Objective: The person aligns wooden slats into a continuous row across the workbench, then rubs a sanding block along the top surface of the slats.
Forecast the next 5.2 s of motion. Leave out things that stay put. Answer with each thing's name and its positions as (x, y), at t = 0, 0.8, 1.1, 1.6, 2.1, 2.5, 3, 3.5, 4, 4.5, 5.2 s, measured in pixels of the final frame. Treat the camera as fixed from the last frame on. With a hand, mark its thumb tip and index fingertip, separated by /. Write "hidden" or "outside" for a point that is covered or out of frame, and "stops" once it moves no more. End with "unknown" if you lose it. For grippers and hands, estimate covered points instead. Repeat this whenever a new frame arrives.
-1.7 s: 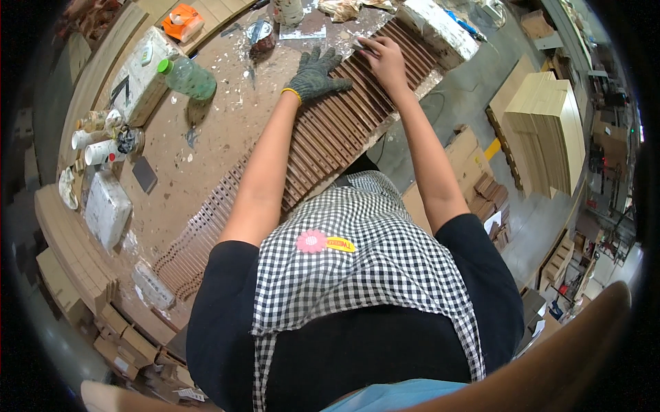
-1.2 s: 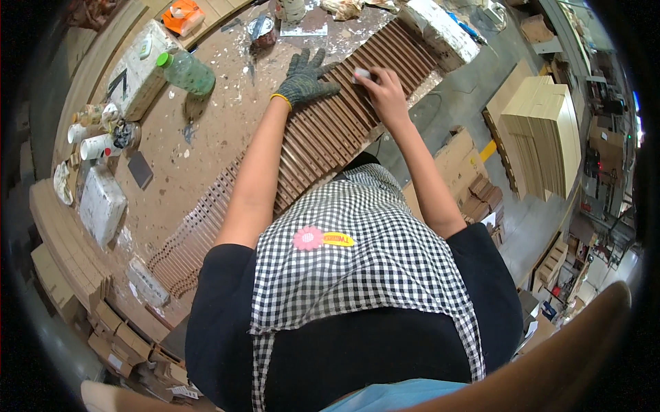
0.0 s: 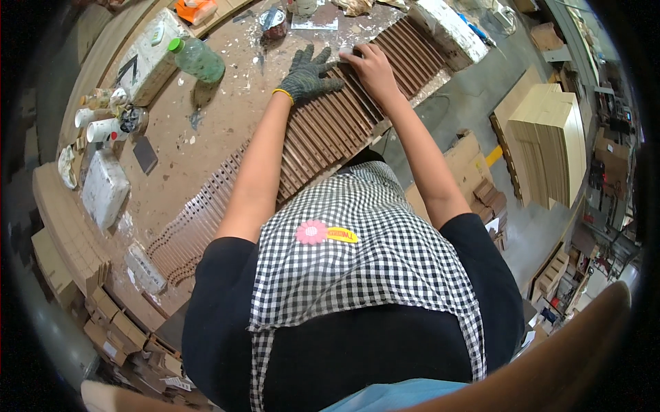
small sanding block: (354, 53) (374, 101) (347, 49) (398, 120) (347, 55) (379, 109) (391, 123) (335, 60) (385, 124) (332, 77) (366, 134)
left hand: (344, 88)/(336, 60) (334, 94)/(328, 64) (340, 95)/(332, 63) (336, 93)/(328, 64) (336, 102)/(332, 70) (330, 100)/(323, 68) (323, 98)/(318, 66) (324, 103)/(319, 68) (325, 102)/(322, 69) (319, 102)/(315, 75) (306, 104)/(304, 77)
right hand: (362, 65)/(344, 54) (383, 116)/(372, 102) (353, 61)/(335, 51) (401, 134)/(394, 122) (356, 67)/(335, 60) (387, 122)/(374, 110) (395, 139)/(385, 125) (344, 73)/(323, 64) (393, 139)/(379, 126) (341, 88)/(327, 79) (375, 148)/(363, 137)

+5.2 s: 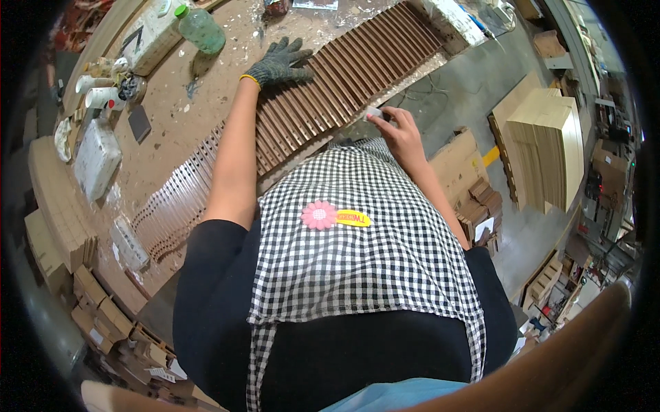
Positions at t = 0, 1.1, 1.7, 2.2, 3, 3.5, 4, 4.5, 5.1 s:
small sanding block: (375, 113) (333, 69) (372, 130) (350, 121) (317, 54) (365, 121) (339, 98) (353, 101) (323, 73)
left hand: (313, 76)/(312, 49) (322, 92)/(321, 59) (303, 78)/(300, 45) (295, 70)/(301, 45) (312, 83)/(310, 53) (297, 76)/(298, 51) (288, 57)/(284, 31) (299, 76)/(299, 48) (302, 82)/(298, 54)
right hand: (383, 129)/(372, 116) (343, 86)/(329, 71) (370, 143)/(380, 125) (351, 131)/(351, 110) (321, 69)/(309, 54) (361, 137)/(371, 118) (333, 111)/(338, 91) (352, 117)/(356, 100) (329, 89)/(322, 73)

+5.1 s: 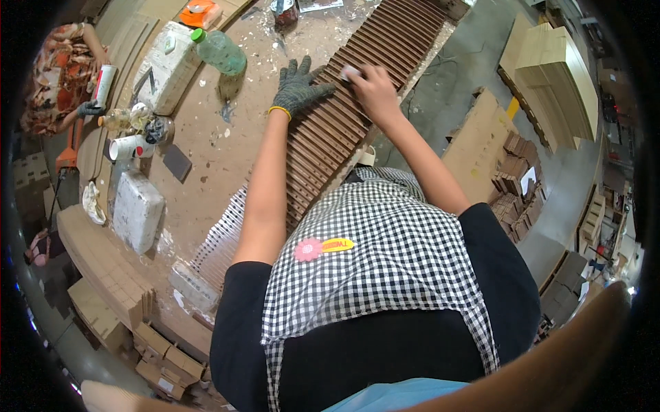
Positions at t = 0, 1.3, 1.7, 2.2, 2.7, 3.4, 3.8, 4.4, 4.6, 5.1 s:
small sanding block: (351, 73) (379, 115) (327, 68) (375, 120) (323, 84) (337, 96) (334, 103) (327, 98) (374, 142) (321, 104)
left hand: (333, 89)/(320, 66) (326, 103)/(315, 76) (328, 103)/(319, 76) (323, 108)/(313, 79) (325, 107)/(313, 79) (326, 119)/(315, 85) (325, 119)/(314, 87) (323, 115)/(308, 80) (321, 116)/(308, 84) (314, 125)/(301, 95)
right hand: (361, 87)/(350, 74) (386, 130)/(376, 115) (330, 81)/(317, 71) (385, 133)/(373, 121) (336, 95)/(320, 87) (349, 109)/(331, 100) (348, 113)/(334, 108) (338, 108)/(321, 102) (388, 152)/(369, 146) (337, 112)/(315, 110)

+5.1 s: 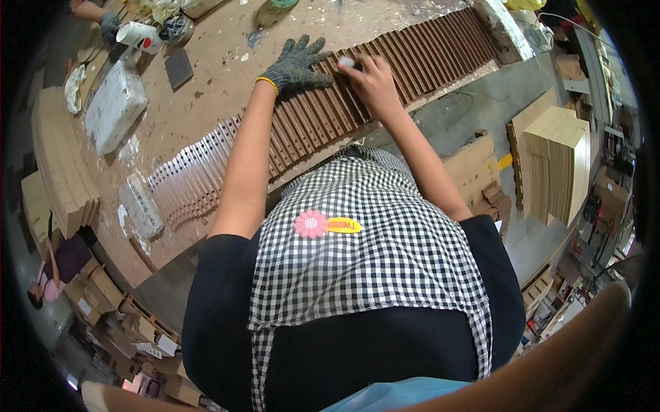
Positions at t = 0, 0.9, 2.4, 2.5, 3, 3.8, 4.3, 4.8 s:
small sanding block: (349, 64) (360, 113) (318, 50) (325, 65) (348, 132) (367, 73) (367, 105) (329, 44)
right hand: (359, 78)/(341, 66) (371, 127)/(357, 115) (329, 63)/(311, 53) (335, 78)/(319, 69) (361, 143)/(344, 135) (372, 81)/(366, 63) (373, 114)/(372, 92) (334, 58)/(317, 45)

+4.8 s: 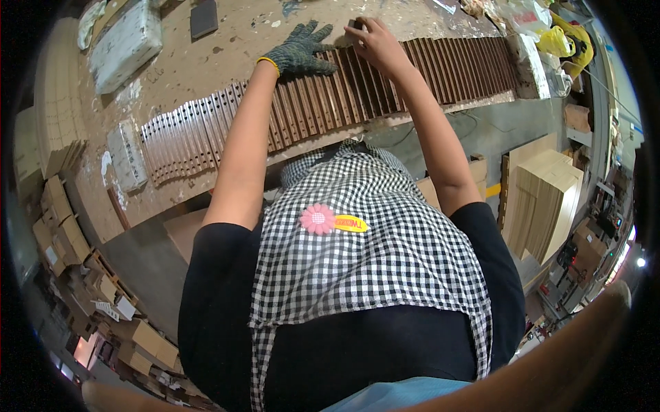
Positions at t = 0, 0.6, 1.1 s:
small sanding block: (356, 29) (371, 123) (355, 35)
right hand: (357, 43)/(344, 26) (375, 143)/(362, 123) (358, 52)/(343, 34)

